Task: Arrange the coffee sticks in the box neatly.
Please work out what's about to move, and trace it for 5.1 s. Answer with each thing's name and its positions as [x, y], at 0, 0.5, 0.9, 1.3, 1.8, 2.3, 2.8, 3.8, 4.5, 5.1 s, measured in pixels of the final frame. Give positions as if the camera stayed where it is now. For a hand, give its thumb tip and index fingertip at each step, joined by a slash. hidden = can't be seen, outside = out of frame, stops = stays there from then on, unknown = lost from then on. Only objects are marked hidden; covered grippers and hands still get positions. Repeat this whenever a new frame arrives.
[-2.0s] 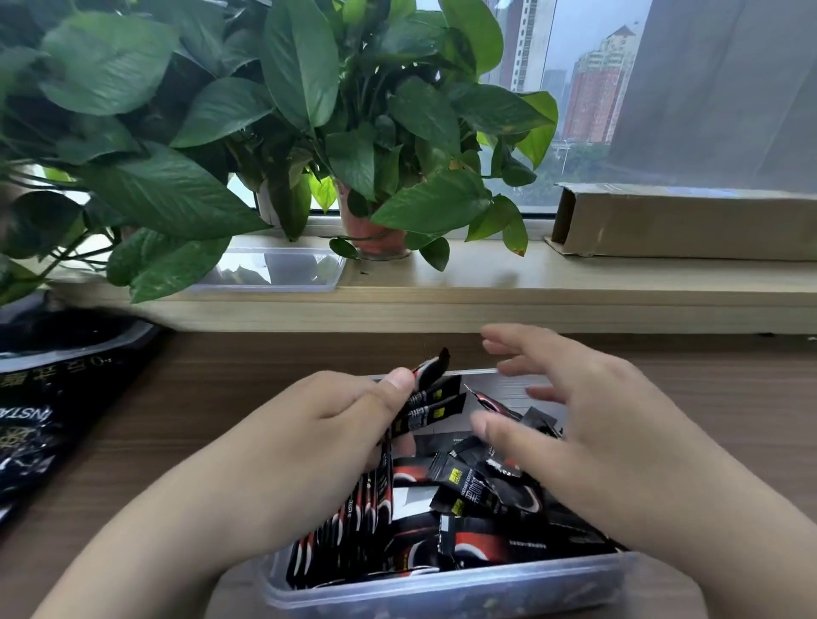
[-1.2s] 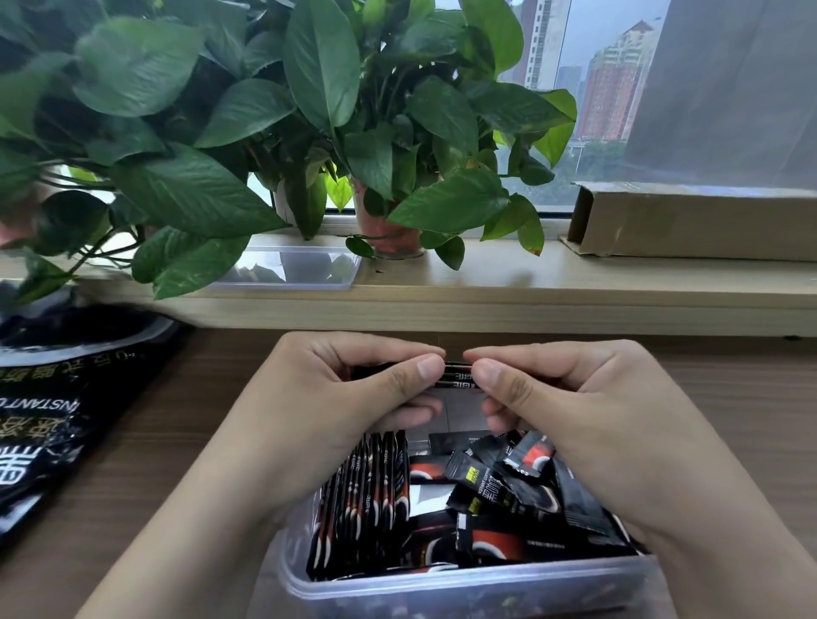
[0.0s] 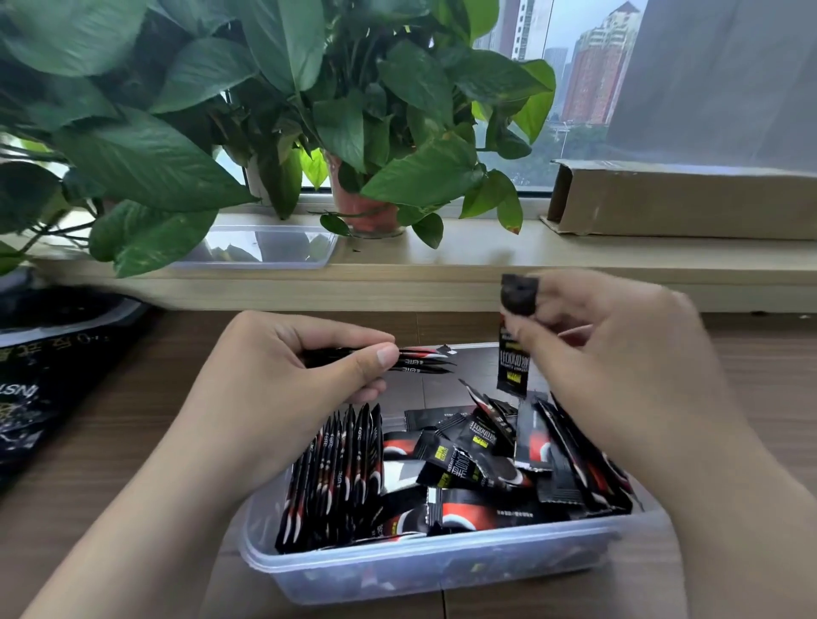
bunch of black coffee sticks: [386, 359] [394, 355] [400, 364] [395, 353] [402, 340] [379, 348] [369, 334] [358, 357] [347, 348] [350, 347]
black and red coffee stick: [516, 334] [541, 284] [411, 347] [392, 339] [403, 330] hidden hidden hidden hidden hidden
black and red coffee stick: hidden hidden hidden hidden hidden hidden hidden [423, 445] [425, 449] [442, 331]
left hand: [394, 351]/[396, 341] [409, 358]/[401, 324] [418, 373]/[409, 321] [390, 361]/[397, 329] [375, 318]/[385, 314] [375, 324]/[396, 324] [381, 336]/[397, 336] [376, 337]/[374, 344] [363, 328]/[361, 334] [358, 332]/[365, 338]
right hand: [504, 314]/[505, 301] [555, 267]/[589, 232] [427, 329]/[458, 321] [404, 388]/[391, 316] [434, 349]/[423, 329] [391, 369]/[393, 353] [391, 365]/[376, 328] [422, 462]/[409, 436] [417, 458]/[384, 450] [454, 325]/[437, 300]

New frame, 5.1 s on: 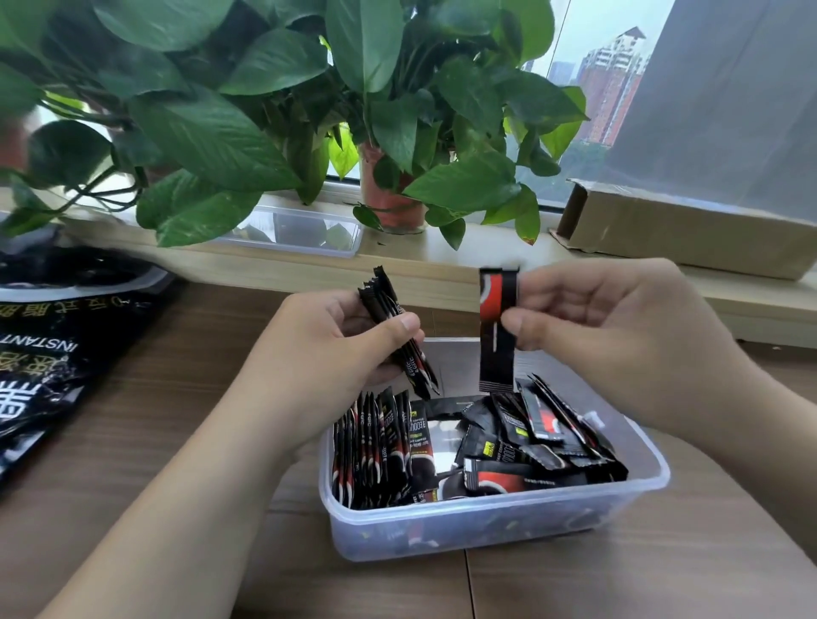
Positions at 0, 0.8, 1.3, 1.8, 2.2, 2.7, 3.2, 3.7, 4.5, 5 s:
clear plastic box: [485, 453] [485, 453] [485, 453] [485, 453] [485, 453] [485, 453] [485, 453] [485, 453] [485, 453] [472, 440]
bunch of black coffee sticks: [402, 334] [407, 322] [422, 344] [498, 367] [502, 385] [457, 422] [420, 446] [402, 444] hidden hidden
black and red coffee stick: [498, 328] [415, 317] hidden hidden hidden hidden hidden hidden hidden hidden
left hand: [412, 322]/[416, 327] [416, 312]/[428, 316] [425, 307]/[421, 315] [403, 384]/[433, 400] [414, 450]/[425, 461] [403, 462]/[397, 463] [389, 448]/[401, 455] [379, 439]/[355, 447] [366, 474]/[434, 449] [392, 472]/[419, 461]
right hand: [506, 324]/[499, 300] [415, 369]/[412, 311] [432, 367]/[425, 350] [487, 363]/[493, 377] [491, 382]/[496, 396] [456, 422]/[494, 435] [390, 414]/[418, 441] [376, 427]/[406, 433] [454, 412]/[432, 407] [503, 350]/[442, 369]

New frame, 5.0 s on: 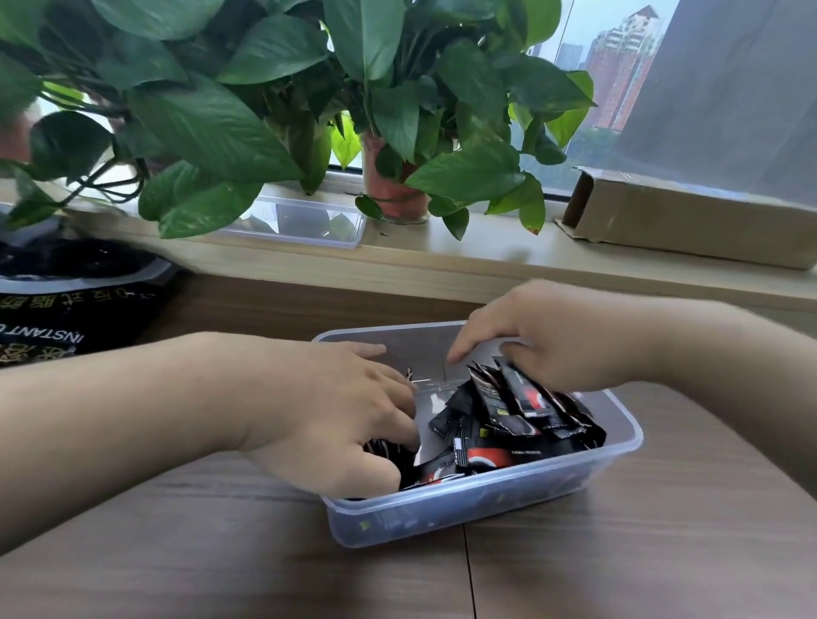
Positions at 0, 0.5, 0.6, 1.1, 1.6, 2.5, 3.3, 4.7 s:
clear plastic box: [472, 431] [470, 440] [468, 449] [485, 461] stops
bunch of black coffee sticks: [521, 398] [538, 422] [543, 439] [555, 442] [563, 441] [489, 335] [490, 349] [423, 323]
left hand: [392, 462]/[420, 451] [352, 472]/[429, 467] [338, 475]/[435, 470] [403, 463]/[427, 454] [409, 453]/[429, 456] [466, 347]/[485, 355] [500, 399]/[549, 330] [451, 314]/[389, 267]
right hand: [505, 341]/[444, 360] [546, 408]/[482, 420] [545, 432]/[473, 432] [541, 422]/[497, 438] [553, 411]/[521, 432] [463, 346]/[468, 350] [465, 352]/[461, 361] [440, 371]/[428, 282]

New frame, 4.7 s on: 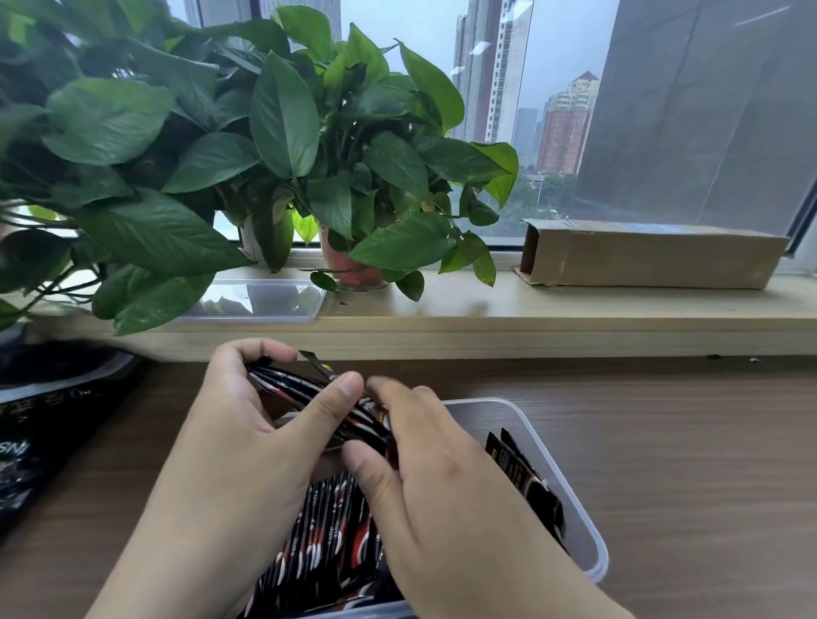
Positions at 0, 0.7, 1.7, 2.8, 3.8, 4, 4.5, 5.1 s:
bunch of black coffee sticks: [325, 406] [325, 402] [340, 406] [459, 397] [446, 447] [444, 449] [388, 512] [376, 532]
left hand: [355, 393]/[305, 350] [355, 379]/[319, 332] [346, 374]/[344, 381] [294, 426]/[357, 425] [343, 519]/[365, 525] [347, 517]/[371, 525] [357, 514]/[388, 523] [357, 511]/[377, 490]
right hand: [340, 455]/[343, 360] [359, 457]/[354, 369] [363, 449]/[351, 393] [453, 408]/[463, 419] [446, 452]/[455, 463] [449, 455]/[456, 464] [382, 501]/[417, 496] [361, 528]/[385, 528]

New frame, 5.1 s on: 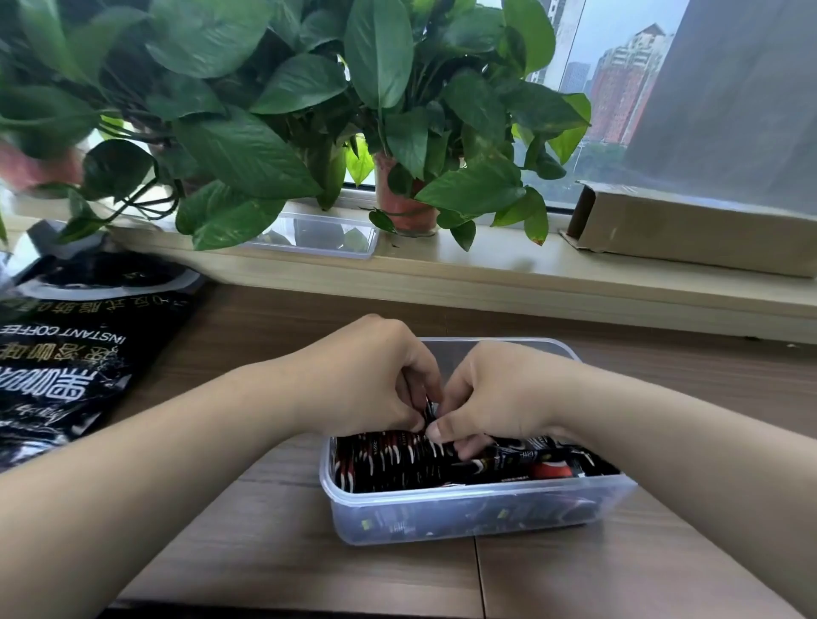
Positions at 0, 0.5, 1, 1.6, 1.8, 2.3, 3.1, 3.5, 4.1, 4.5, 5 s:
bunch of black coffee sticks: hidden [501, 449] [499, 446] [502, 443] [491, 453] [511, 460] [483, 409] [514, 327] [457, 364] [469, 333] [508, 355]
left hand: [422, 421]/[440, 406] [422, 426]/[456, 432] [424, 419]/[454, 440] [450, 431]/[447, 437] [448, 435]/[447, 438] [442, 436]/[445, 444] [451, 308]/[449, 368] [393, 213]/[430, 324] [470, 363]/[487, 317] [484, 362]/[472, 272] [501, 433]/[513, 347]
right hand: [423, 435]/[443, 439] [458, 426]/[446, 411] [485, 455]/[472, 442] [493, 435]/[469, 440] [453, 478]/[460, 478] [510, 496]/[505, 489] [495, 422]/[491, 407] [502, 339]/[505, 329] [443, 386]/[434, 373] [459, 379]/[454, 344] [486, 335]/[495, 333]

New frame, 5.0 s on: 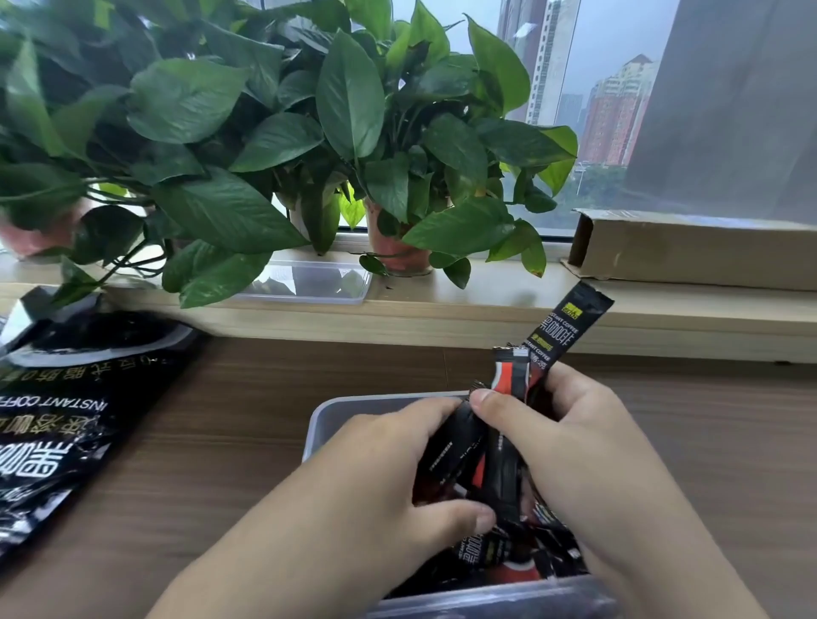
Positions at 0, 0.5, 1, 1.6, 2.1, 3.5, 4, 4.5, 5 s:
bunch of black coffee sticks: [498, 415] [489, 422] [479, 417] [466, 429] [464, 416] [370, 385] [445, 442] [439, 450] [444, 465]
left hand: [495, 509]/[504, 404] [535, 541]/[532, 439] [457, 479]/[483, 431] [464, 483]/[484, 436] [479, 455]/[480, 426] [408, 374]/[404, 398] [504, 429]/[500, 436] [503, 400]/[520, 426] [527, 413]/[543, 443]
right hand: [475, 391]/[484, 388] [456, 406]/[484, 390] [464, 365]/[470, 405] [488, 380]/[481, 328] [484, 373]/[496, 320] [427, 503]/[447, 425] unknown

